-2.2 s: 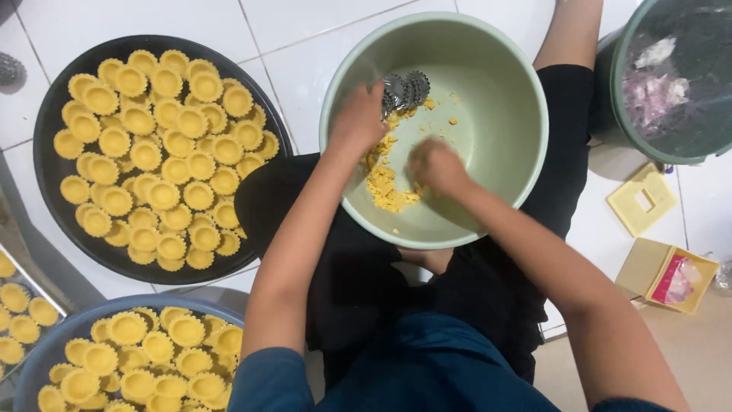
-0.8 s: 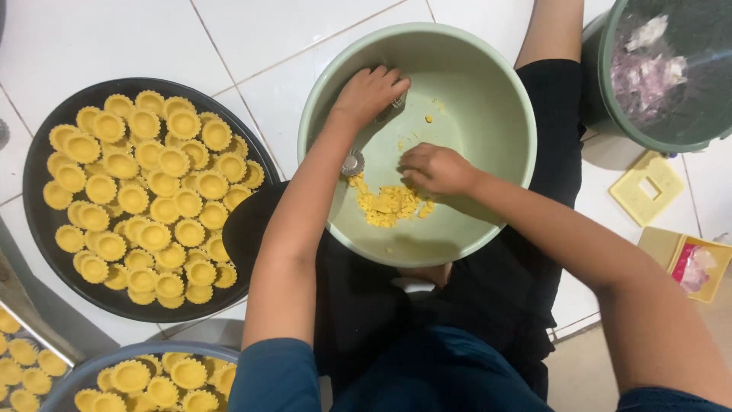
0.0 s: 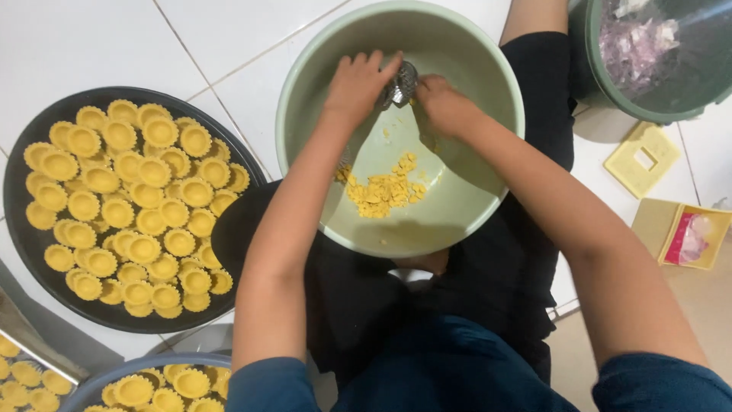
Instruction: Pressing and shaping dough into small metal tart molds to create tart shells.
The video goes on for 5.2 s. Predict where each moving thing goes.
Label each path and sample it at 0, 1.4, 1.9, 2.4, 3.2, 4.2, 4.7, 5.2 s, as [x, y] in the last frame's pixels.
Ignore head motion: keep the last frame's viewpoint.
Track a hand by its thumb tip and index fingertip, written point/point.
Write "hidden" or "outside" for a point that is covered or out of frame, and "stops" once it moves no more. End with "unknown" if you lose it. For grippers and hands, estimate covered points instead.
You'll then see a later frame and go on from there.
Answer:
fluted metal tart mold: hidden [353, 118] [336, 106] [336, 107] [333, 101] [330, 104] stops
fluted metal tart mold: hidden [362, 115] [347, 104] [344, 105] [345, 94] [362, 104] stops
fluted metal tart mold: [401, 82] [417, 96] stops
pile of yellow dough crumbs: [384, 190] [378, 198] [373, 202] [376, 205] [375, 193] [402, 207] stops
left hand: [368, 88]/[393, 53] [348, 110]/[345, 102] [327, 96]/[330, 89] [330, 96]/[331, 89] [318, 95]/[319, 83] [321, 98]/[318, 89] [319, 100]/[314, 94] [321, 102]/[318, 101]
right hand: [426, 122]/[418, 95] [414, 206]/[421, 206] [342, 178]/[325, 147] [365, 181]/[359, 181] [411, 201]/[412, 179] [414, 221]/[419, 215] [420, 224]/[431, 231] [428, 220]/[422, 214]

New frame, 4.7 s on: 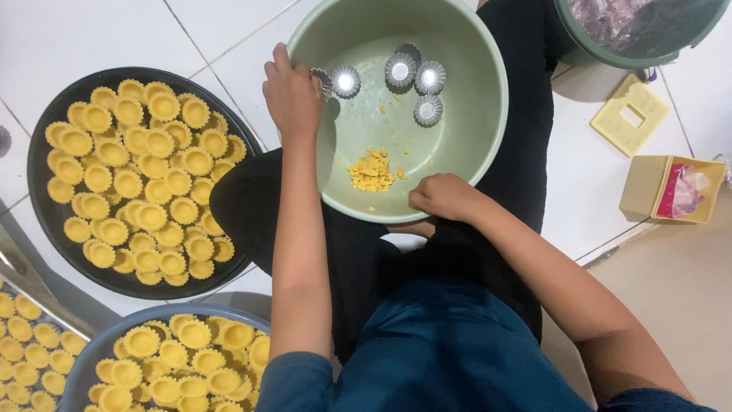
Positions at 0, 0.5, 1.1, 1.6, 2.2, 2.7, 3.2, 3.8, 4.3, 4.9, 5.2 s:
fluted metal tart mold: [319, 84] [321, 87] [334, 102] [335, 99] [356, 117] [376, 134] [377, 141] [379, 145] [379, 147] stops
small lump of yellow dough: hidden [419, 195] [388, 182] [384, 175] [380, 153] [376, 132] [377, 139] [379, 142] [379, 144] stops
left hand: [310, 79]/[304, 73] [313, 82]/[309, 81] [323, 88]/[323, 82] [322, 83]/[317, 74] [343, 113]/[360, 115] [342, 109]/[372, 115] [381, 139]/[372, 129] [382, 142]/[372, 138] [382, 143]/[370, 142] [383, 148]/[371, 149] [378, 148]/[365, 150]
right hand: [415, 201]/[426, 208] [423, 196]/[417, 191] [380, 201]/[381, 184] [380, 179]/[393, 183] [368, 138]/[351, 120] [381, 149]/[382, 137] [381, 150]/[383, 135] [386, 148]/[382, 133] [383, 148]/[381, 134] [383, 152]/[379, 138] [382, 153]/[378, 139]

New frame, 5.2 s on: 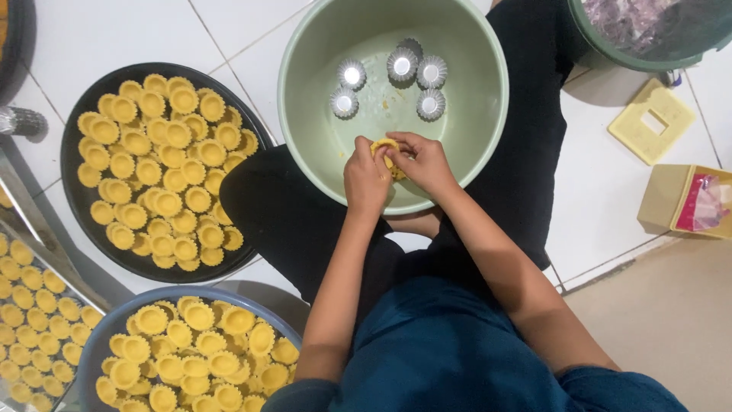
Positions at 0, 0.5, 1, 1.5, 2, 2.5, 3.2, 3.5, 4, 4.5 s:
right hand: [390, 154]/[386, 141] [392, 156]/[387, 141] [392, 157]/[388, 143] [392, 156]/[387, 140] [394, 156]/[391, 126] stops

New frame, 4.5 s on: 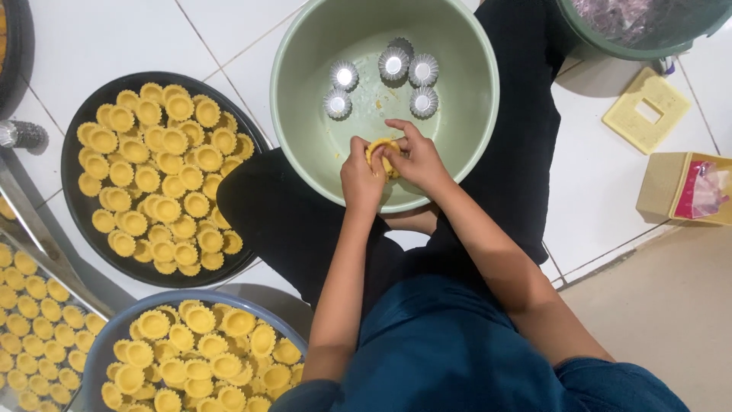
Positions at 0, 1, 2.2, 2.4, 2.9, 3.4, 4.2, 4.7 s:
fluted metal tart mold: [383, 154] [383, 157] hidden hidden hidden [370, 154] [368, 155] [373, 161]
small lump of yellow dough: [383, 153] [383, 156] hidden hidden hidden [372, 155] [368, 155] [373, 161]
left hand: [382, 146]/[371, 149] [379, 148]/[368, 156] [374, 149]/[368, 142] [366, 138]/[372, 128] [357, 139]/[365, 132] [372, 139]/[367, 128] [371, 154]/[370, 140] [364, 154]/[370, 139]
right hand: [390, 154]/[388, 123] [386, 153]/[382, 124] [363, 179]/[347, 151] [365, 169]/[361, 157] [372, 172]/[364, 146] [373, 151]/[364, 139] [377, 150]/[372, 142] [378, 154]/[373, 145]

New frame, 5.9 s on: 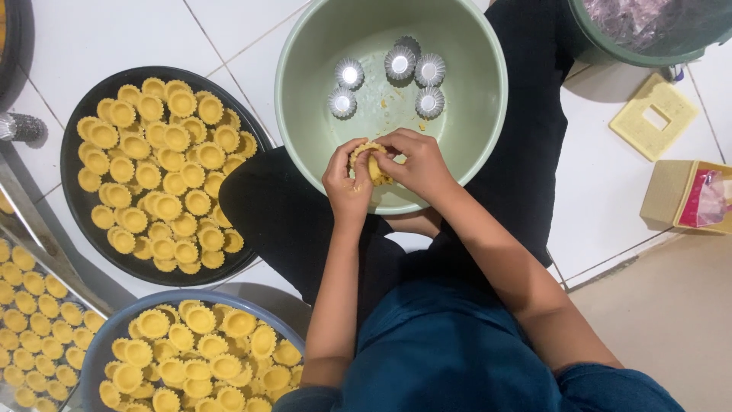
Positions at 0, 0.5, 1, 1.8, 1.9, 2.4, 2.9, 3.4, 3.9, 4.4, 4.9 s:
fluted metal tart mold: [368, 160] [373, 161] [373, 159] [379, 157] [381, 157] [376, 159] [376, 158] [375, 157] [375, 156] [375, 162] [386, 164]
small lump of yellow dough: [369, 160] [373, 161] [373, 157] [379, 155] [381, 154] [376, 159] [376, 158] [375, 157] [375, 156] [375, 162] [386, 164]
left hand: [366, 150]/[366, 138] [370, 150]/[369, 141] [372, 147]/[368, 141] [371, 150]/[364, 144] [372, 150]/[364, 145] [377, 151]/[379, 142] [380, 161]/[377, 134] [383, 154]/[382, 144] [380, 146]/[372, 135] [363, 136]/[374, 129] [362, 136]/[383, 142]
right hand: [379, 152]/[375, 144] [383, 154]/[377, 144] [385, 150]/[377, 141] [386, 152]/[380, 132] [388, 152]/[379, 131] [380, 166]/[371, 132] [381, 159]/[375, 133] [372, 182]/[356, 153] [382, 147]/[376, 130] [376, 160]/[361, 116] [403, 148]/[371, 123]

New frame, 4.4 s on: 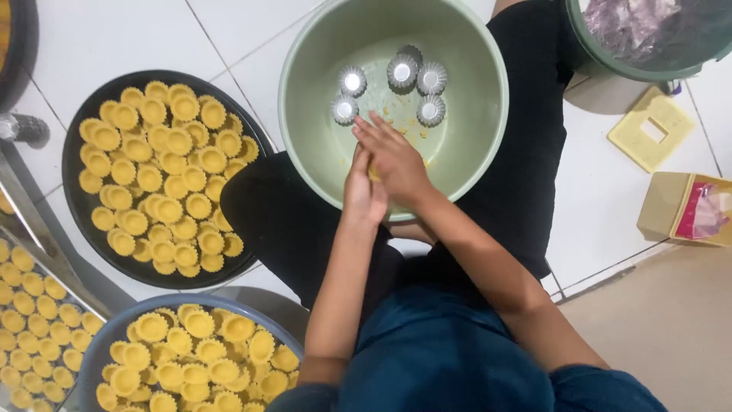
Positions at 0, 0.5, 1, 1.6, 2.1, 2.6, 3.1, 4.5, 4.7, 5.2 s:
fluted metal tart mold: [375, 171] [386, 173] [385, 172] [390, 163] [393, 165] [389, 167] [387, 180] stops
small lump of yellow dough: [375, 171] [386, 173] [385, 172] [390, 163] [393, 165] [389, 166] [387, 180] stops
left hand: [363, 145]/[375, 139] [363, 145]/[383, 151] [360, 142]/[381, 152] [388, 156]/[391, 144] [392, 160]/[395, 144] [388, 161]/[386, 149] [373, 161]/[389, 160] [359, 163]/[374, 156] [361, 154]/[371, 159] [365, 163]/[370, 160]
right hand: [375, 169]/[362, 127] [402, 159]/[371, 134] [393, 166]/[390, 153] [400, 156]/[406, 148] [403, 155]/[408, 148] [400, 165]/[400, 148] [378, 163]/[367, 135] [393, 167]/[392, 145] [390, 173]/[387, 148] [388, 169]/[395, 146]

